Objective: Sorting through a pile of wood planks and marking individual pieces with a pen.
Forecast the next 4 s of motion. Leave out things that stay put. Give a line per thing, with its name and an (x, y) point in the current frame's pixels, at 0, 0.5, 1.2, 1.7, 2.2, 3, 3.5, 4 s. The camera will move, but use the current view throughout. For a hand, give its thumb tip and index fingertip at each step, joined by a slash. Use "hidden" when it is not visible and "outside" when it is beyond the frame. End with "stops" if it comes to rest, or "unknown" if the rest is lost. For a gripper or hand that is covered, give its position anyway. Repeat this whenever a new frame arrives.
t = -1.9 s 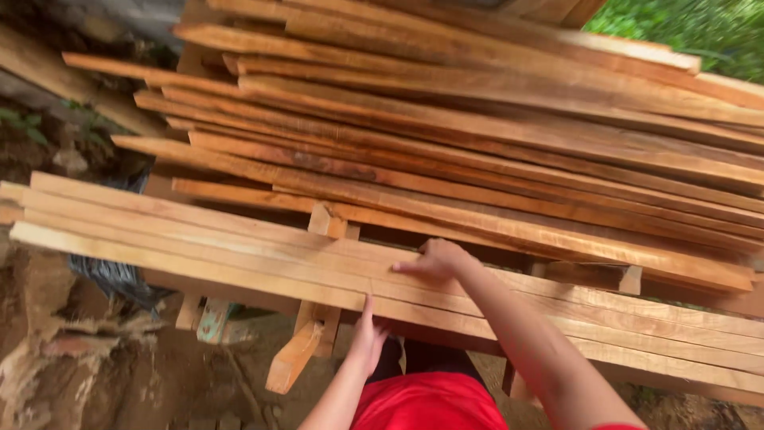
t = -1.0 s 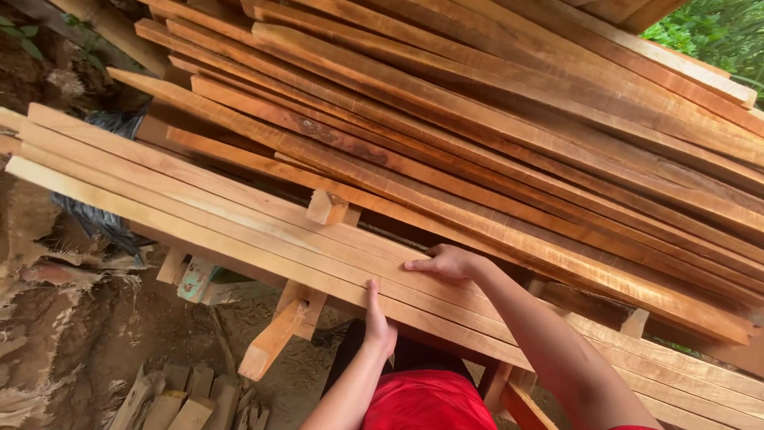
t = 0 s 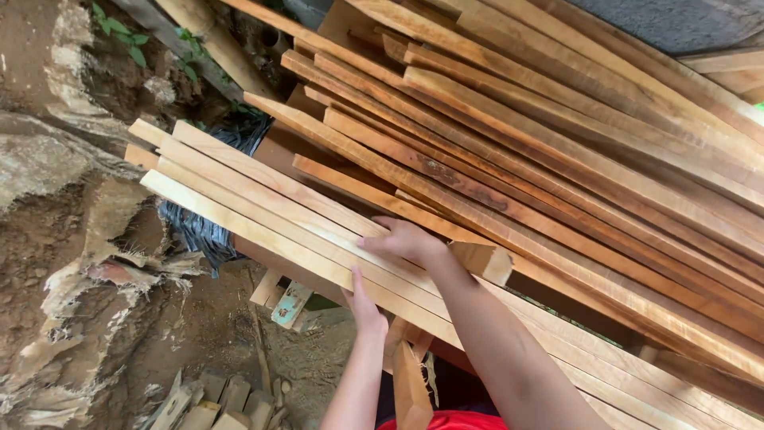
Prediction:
bundle of pale wood planks: (460, 311) (452, 307) (489, 313) stops
left hand: (352, 273)/(345, 269) (341, 263)/(352, 258) (344, 276)/(294, 283) outside/(602, 362) (568, 407)/(620, 355) (573, 418)/(628, 371) (572, 421)/(626, 372) (569, 422)/(622, 371)
right hand: (361, 244)/(377, 218) (337, 231)/(356, 210) (406, 314)/(410, 278) (557, 416)/(605, 367) (623, 424)/(620, 415) outside/(605, 421) (602, 429)/(596, 416) (568, 408)/(558, 398)

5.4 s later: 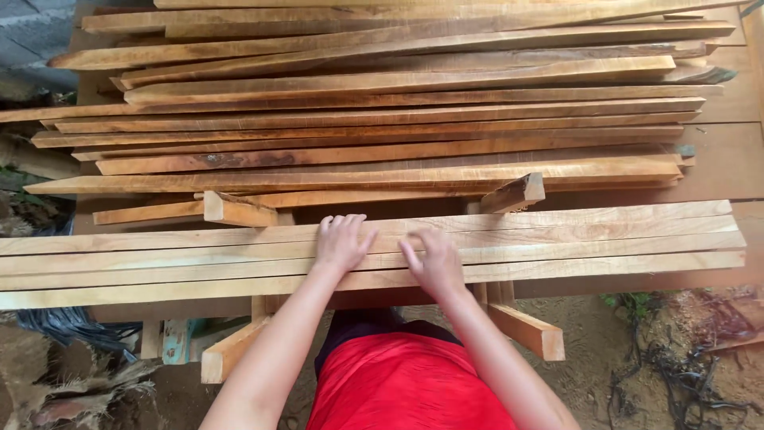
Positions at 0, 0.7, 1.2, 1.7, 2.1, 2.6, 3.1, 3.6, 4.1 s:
bundle of pale wood planks: (358, 253) (353, 259) (355, 272) (353, 273) (363, 273) (365, 273) (361, 273) (360, 270) (349, 273)
left hand: (376, 230)/(362, 215) (370, 216)/(363, 231) (365, 230)/(360, 246) (365, 232)/(362, 242) (362, 232)/(359, 241) (361, 232)/(359, 240) (361, 232)/(357, 227) (377, 312)/(367, 253) (339, 297)/(340, 295)
right hand: (400, 246)/(412, 236) (392, 228)/(424, 236) (391, 241)/(411, 242) (386, 229)/(410, 241) (387, 236)/(405, 239) (385, 229)/(387, 234) (375, 226)/(389, 230) (382, 306)/(399, 246) (424, 288)/(422, 287)

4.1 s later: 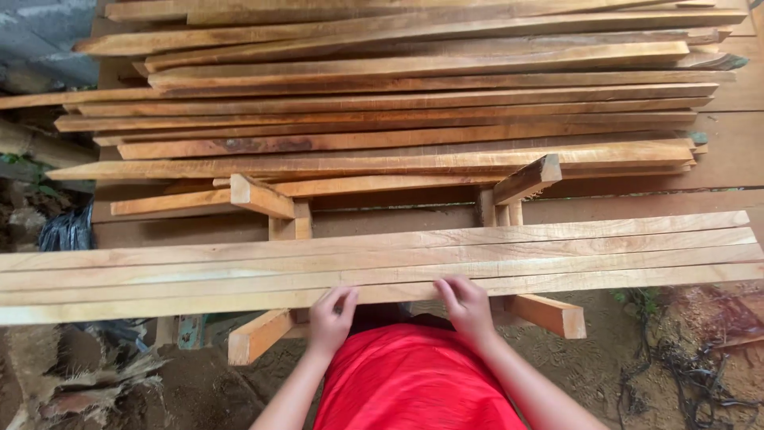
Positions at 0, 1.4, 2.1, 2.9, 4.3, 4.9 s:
bundle of pale wood planks: (364, 269) (385, 259) (363, 244) (368, 247) (376, 235) (394, 244)
left hand: (355, 292)/(355, 290) (322, 250)/(326, 249) (305, 248)/(323, 241) (296, 257)/(304, 258) (310, 249)/(332, 252) (306, 242)/(331, 251)
right hand: (440, 285)/(438, 284) (499, 234)/(480, 237) (507, 236)/(487, 242) (518, 248)/(498, 260) (388, 257)/(406, 218) (352, 225)/(391, 212)

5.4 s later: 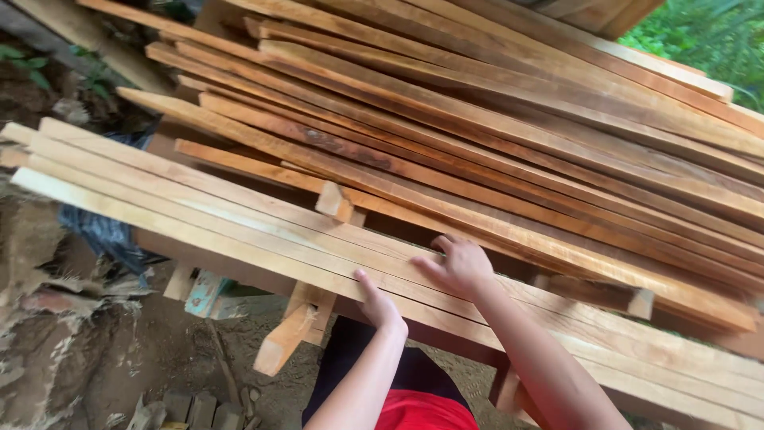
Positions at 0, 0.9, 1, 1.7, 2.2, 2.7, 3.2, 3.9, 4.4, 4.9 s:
bundle of pale wood planks: (406, 284) (355, 275) (355, 273) (390, 280) (390, 280) (390, 280) (390, 280) (438, 299) (488, 322) (518, 323)
left hand: (358, 275)/(360, 281) (204, 250)/(224, 254) (203, 250)/(228, 243) (216, 241)/(188, 263) (405, 313)/(389, 264) (452, 340)/(474, 284) (503, 335)/(509, 289) (696, 368)/(646, 326) (688, 371)/(636, 326) (696, 397)/(704, 345)
right hand: (413, 261)/(437, 245) (214, 219)/(257, 206) (216, 218)/(262, 206) (248, 252)/(253, 216) (441, 326)/(468, 293) (465, 311)/(487, 289) (594, 357)/(588, 332) (709, 393)/(660, 372) stops

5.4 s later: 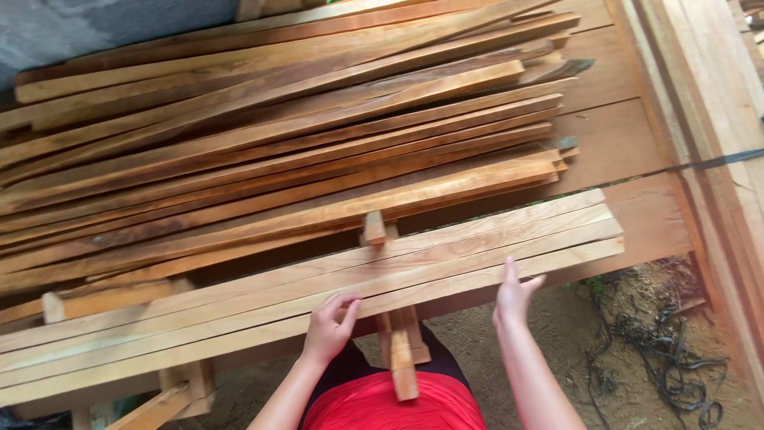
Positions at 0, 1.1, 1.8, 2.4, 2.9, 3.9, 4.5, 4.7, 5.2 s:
bundle of pale wood planks: (286, 305) (234, 338) (216, 339) (168, 355) (115, 371) (137, 349) (149, 341) stops
left hand: (356, 304)/(357, 300) (170, 357)/(204, 343) (179, 360)/(219, 340) (211, 387)/(234, 375) (62, 406)/(100, 386) (66, 384)/(95, 376) (84, 401)/(96, 391) (71, 418)/(82, 412) outside
right hand: (509, 258)/(545, 277) (200, 331)/(244, 292) (196, 331)/(246, 294) (171, 352)/(166, 321) (50, 387)/(38, 348) (27, 374)/(68, 334) outside outside (33, 404)/(58, 395)

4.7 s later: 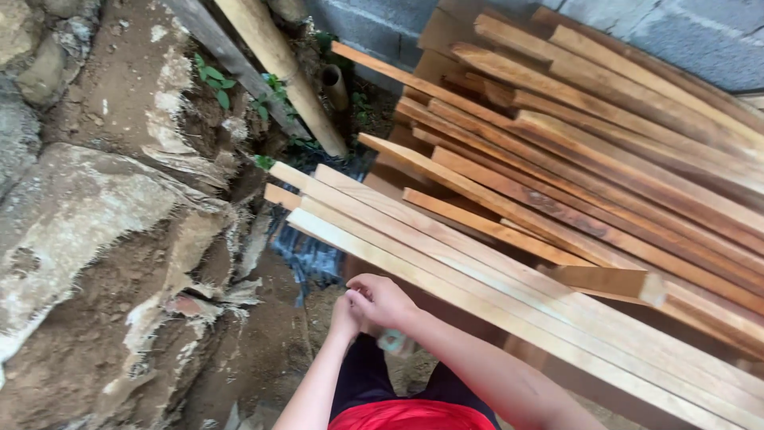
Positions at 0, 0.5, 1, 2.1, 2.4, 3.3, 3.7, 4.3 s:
black plastic tying strap: hidden hidden hidden (448, 279) (497, 248) (461, 235) (471, 230) (533, 326)
left hand: (364, 297)/(367, 297) (323, 272)/(323, 260) (327, 274)/(324, 259) (326, 276)/(322, 266) (365, 298)/(361, 299) (464, 296)/(452, 297) (463, 295)/(447, 292) (464, 296)/(445, 291)
right hand: (350, 298)/(350, 289) (342, 261)/(351, 265) (350, 268)/(351, 275) (465, 299)/(464, 297) (515, 270)/(523, 263) (453, 243)/(449, 222) (470, 228)/(468, 226) (467, 228)/(463, 232)

